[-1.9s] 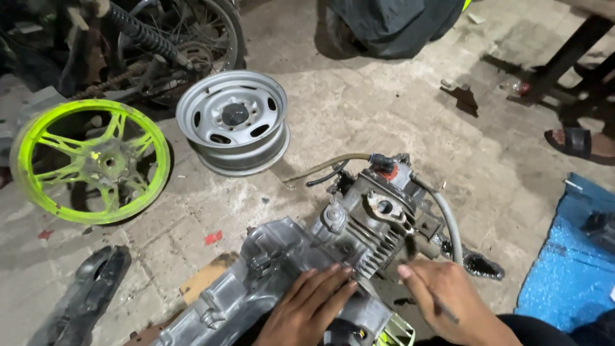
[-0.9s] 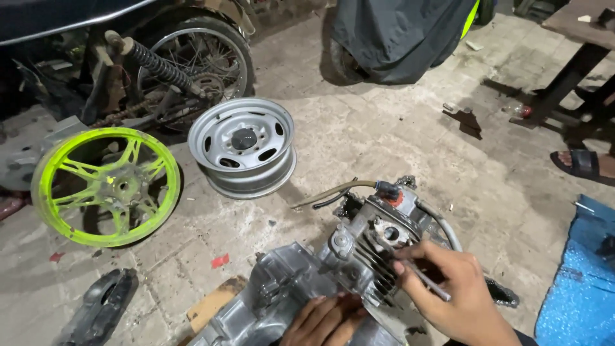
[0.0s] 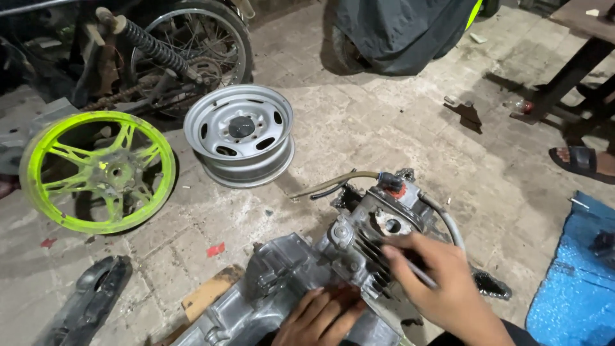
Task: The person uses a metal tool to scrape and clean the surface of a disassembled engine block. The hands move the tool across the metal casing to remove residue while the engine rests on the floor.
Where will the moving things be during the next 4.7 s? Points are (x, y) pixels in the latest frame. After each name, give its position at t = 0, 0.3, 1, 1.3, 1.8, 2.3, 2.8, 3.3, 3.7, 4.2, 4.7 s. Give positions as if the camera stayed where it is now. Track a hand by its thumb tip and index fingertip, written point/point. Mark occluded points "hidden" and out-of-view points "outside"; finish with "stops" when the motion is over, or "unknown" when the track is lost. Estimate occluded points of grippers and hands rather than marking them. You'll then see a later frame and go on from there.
thin gray metal scraping tool: (407, 265) (419, 269) (413, 273) (413, 276) (412, 275) (438, 290) (427, 279) (433, 277) (428, 276) (457, 280) (430, 278)
right hand: (390, 257)/(386, 248) (401, 261)/(398, 255) (397, 262)/(405, 264) (397, 263)/(402, 266) (393, 267)/(393, 268) (414, 278)/(420, 290) (402, 263)/(405, 265) (399, 255)/(411, 283) (416, 263)/(394, 270) (444, 268)/(426, 282) (418, 268)/(400, 276)

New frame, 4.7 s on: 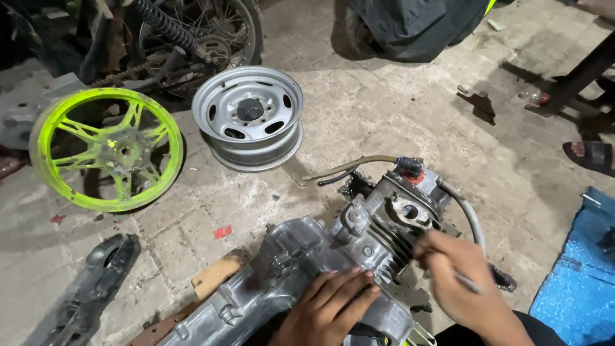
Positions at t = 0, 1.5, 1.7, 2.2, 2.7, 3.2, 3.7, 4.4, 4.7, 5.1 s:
thin gray metal scraping tool: (446, 268) (454, 273) (469, 278) (439, 272) (456, 282) (446, 268) (450, 274) (451, 283) (447, 274) (449, 279)
right hand: (434, 258)/(415, 265) (433, 259)/(427, 275) (454, 263)/(437, 271) (427, 261)/(411, 257) (441, 264)/(421, 264) (437, 252)/(421, 253) (437, 260)/(418, 264) (438, 263)/(420, 266) (437, 254)/(419, 261) (441, 257)/(427, 262)

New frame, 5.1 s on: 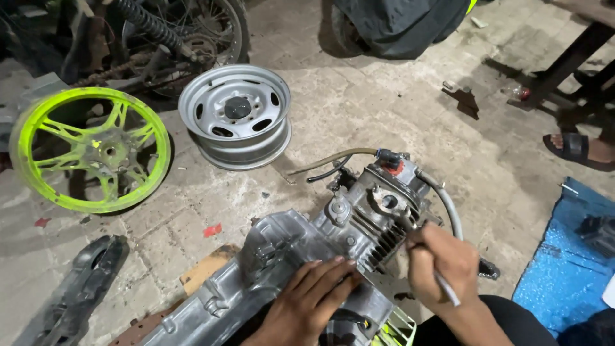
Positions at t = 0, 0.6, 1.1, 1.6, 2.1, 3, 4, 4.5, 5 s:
thin gray metal scraping tool: (431, 267) (418, 267) (421, 264) (420, 272) (421, 266) (426, 276) (420, 259) (482, 259) (491, 256)
left hand: (343, 306)/(357, 274) (343, 311)/(358, 276) (341, 313)/(357, 278) (339, 311)/(355, 277) (346, 310)/(356, 278) (345, 313)/(356, 278) (347, 315)/(358, 280) (381, 235)/(384, 220) (381, 220)/(385, 217)
right hand: (424, 247)/(410, 252) (406, 250)/(392, 250) (409, 248)/(398, 251) (405, 253)/(395, 258) (410, 248)/(399, 253) (413, 259)/(402, 265) (408, 246)/(398, 249) (466, 245)/(441, 251) (473, 242)/(447, 247)

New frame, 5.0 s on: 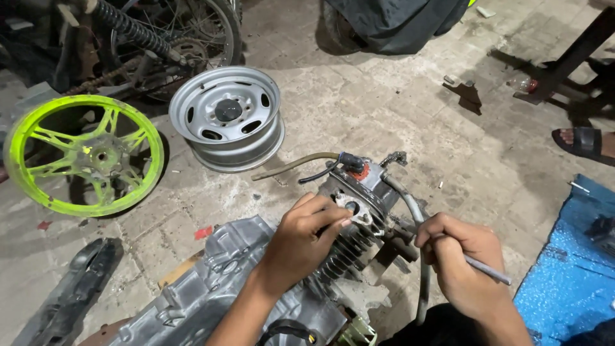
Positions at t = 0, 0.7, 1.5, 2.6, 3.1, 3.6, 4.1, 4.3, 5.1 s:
thin gray metal scraping tool: (461, 258) (437, 261) (438, 259) (434, 258) (433, 258) (422, 265) (420, 268) (421, 268) (457, 251)
left hand: (348, 222)/(352, 219) (349, 218)/(350, 218) (359, 224)/(354, 212) (352, 222)/(361, 214) (351, 222)/(359, 211) (350, 225)/(359, 208) (355, 228)/(361, 210) (359, 230)/(360, 217) (356, 222)/(359, 210)
right hand: (444, 243)/(417, 248) (424, 252)/(402, 259) (422, 249)/(402, 254) (420, 248)/(397, 253) (413, 246)/(396, 250) (382, 252)/(389, 242) (379, 254)/(384, 245) (379, 253)/(386, 246) (401, 219)/(408, 229)

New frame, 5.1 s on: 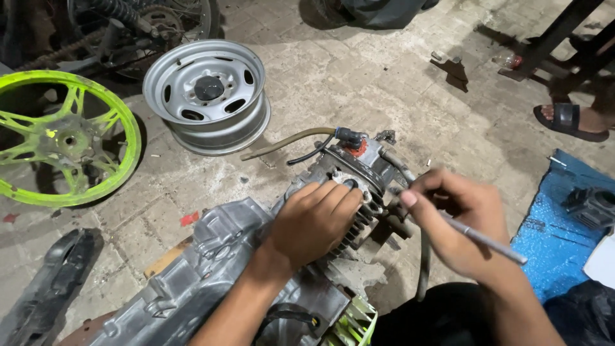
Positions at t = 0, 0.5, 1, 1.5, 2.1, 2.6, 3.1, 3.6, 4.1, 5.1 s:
thin gray metal scraping tool: (461, 229) (410, 178) (419, 162) (418, 163) (415, 167) (432, 160) (425, 163) (435, 198) (422, 196) (447, 197)
left hand: (353, 202)/(356, 189) (354, 199)/(346, 197) (346, 195)/(346, 194) (344, 194)/(345, 194) (352, 197)/(349, 193) (338, 194)/(352, 190) (335, 193)/(357, 183) (338, 194)/(345, 179) (341, 199)/(349, 186) (340, 195)/(345, 189)
right hand: (403, 197)/(409, 208) (371, 181)/(374, 180) (388, 185)/(391, 183) (380, 172)/(382, 184) (382, 176)/(379, 187) (389, 170)/(387, 191) (385, 169)/(385, 188) (395, 176)/(394, 191) (386, 180)/(380, 172) (415, 184)/(396, 200)

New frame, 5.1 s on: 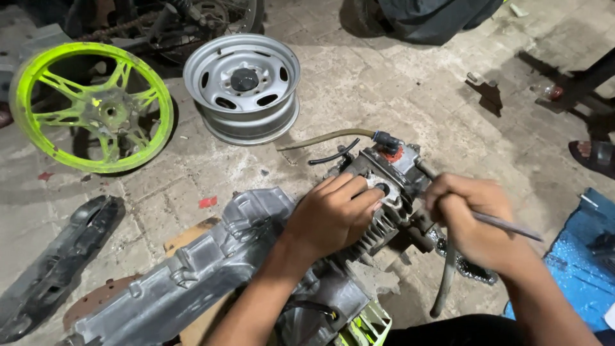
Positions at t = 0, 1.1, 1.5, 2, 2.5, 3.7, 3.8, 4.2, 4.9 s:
thin gray metal scraping tool: (480, 217) (466, 238) (464, 250) (433, 254) (444, 261) (408, 251) (430, 256) (440, 250) (438, 255)
left hand: (372, 201)/(377, 196) (372, 202)/(379, 195) (372, 203)/(379, 195) (372, 203)/(378, 195) (353, 195)/(363, 181) (357, 192)/(362, 184) (355, 192)/(361, 184) (356, 196)/(363, 183) (351, 201)/(362, 183)
right hand: (449, 201)/(427, 214) (434, 229)/(431, 247) (427, 236)/(410, 240) (409, 246)/(397, 238) (410, 244)/(413, 254) (389, 241)/(387, 238) (398, 247)/(409, 260) (402, 241)/(407, 250) (399, 247)/(410, 261)

